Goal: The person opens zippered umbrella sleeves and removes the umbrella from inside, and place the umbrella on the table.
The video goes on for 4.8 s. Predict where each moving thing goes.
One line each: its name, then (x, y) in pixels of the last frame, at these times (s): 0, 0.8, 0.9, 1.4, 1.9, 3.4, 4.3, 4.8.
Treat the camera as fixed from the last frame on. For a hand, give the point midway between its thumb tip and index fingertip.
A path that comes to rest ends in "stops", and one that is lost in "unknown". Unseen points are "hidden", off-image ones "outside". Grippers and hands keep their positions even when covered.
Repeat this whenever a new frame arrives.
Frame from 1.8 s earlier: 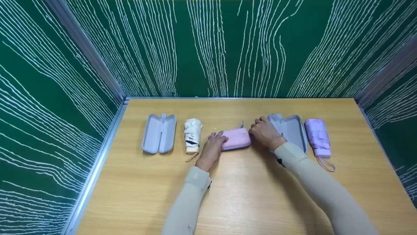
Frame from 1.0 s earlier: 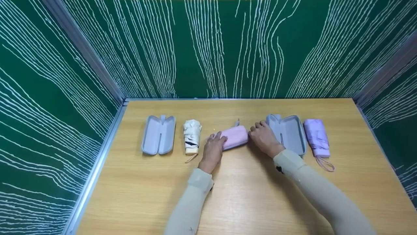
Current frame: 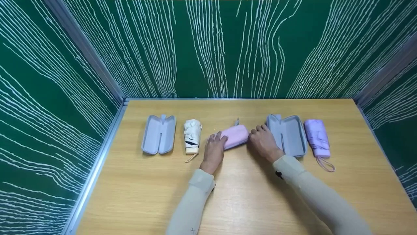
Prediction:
left hand: (232, 140) (233, 141) (233, 141) (234, 142) (235, 142) (239, 142) stops
right hand: (263, 136) (260, 139) (260, 139) (256, 140) (253, 142) (245, 146) (246, 147) (248, 150)

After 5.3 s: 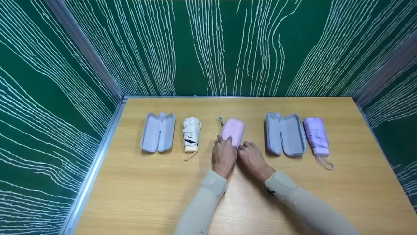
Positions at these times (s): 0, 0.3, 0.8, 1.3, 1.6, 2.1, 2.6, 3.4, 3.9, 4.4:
left hand: (241, 140) (241, 141) (240, 145) (242, 145) (242, 144) (243, 145) (244, 148) (245, 146) (246, 145) (248, 145)
right hand: (247, 150) (248, 151) (249, 151) (252, 153) (252, 154) (252, 155) (255, 155) (258, 156) stops

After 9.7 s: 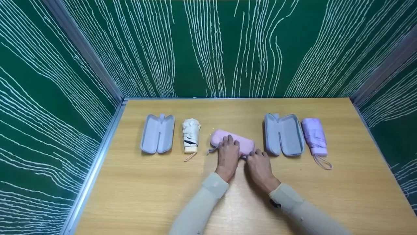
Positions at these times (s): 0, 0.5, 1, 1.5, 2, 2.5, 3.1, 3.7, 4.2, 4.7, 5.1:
right hand: (260, 157) (261, 158) (262, 158) (258, 158) (255, 156) (250, 156) (250, 155) (250, 156) (247, 156) (243, 156) (241, 156)

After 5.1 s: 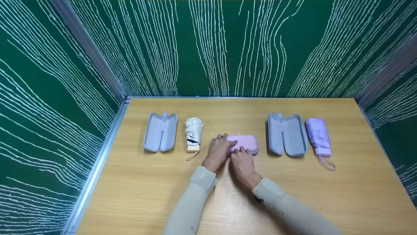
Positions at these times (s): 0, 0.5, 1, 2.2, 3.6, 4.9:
right hand: (244, 156) (244, 155) (247, 149) (250, 145) (249, 150) (246, 151)

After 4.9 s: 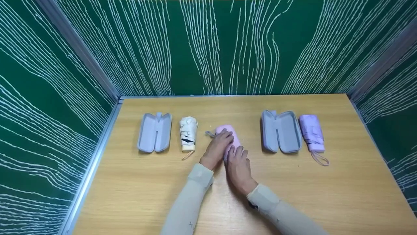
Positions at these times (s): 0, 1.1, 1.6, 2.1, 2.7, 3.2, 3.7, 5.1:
left hand: (240, 139) (240, 140) (242, 146) (243, 146) (239, 144) (229, 142) (223, 142) (215, 143)
right hand: (241, 149) (238, 150) (246, 152) (249, 151) (248, 151) (246, 152) (238, 149) (234, 143)

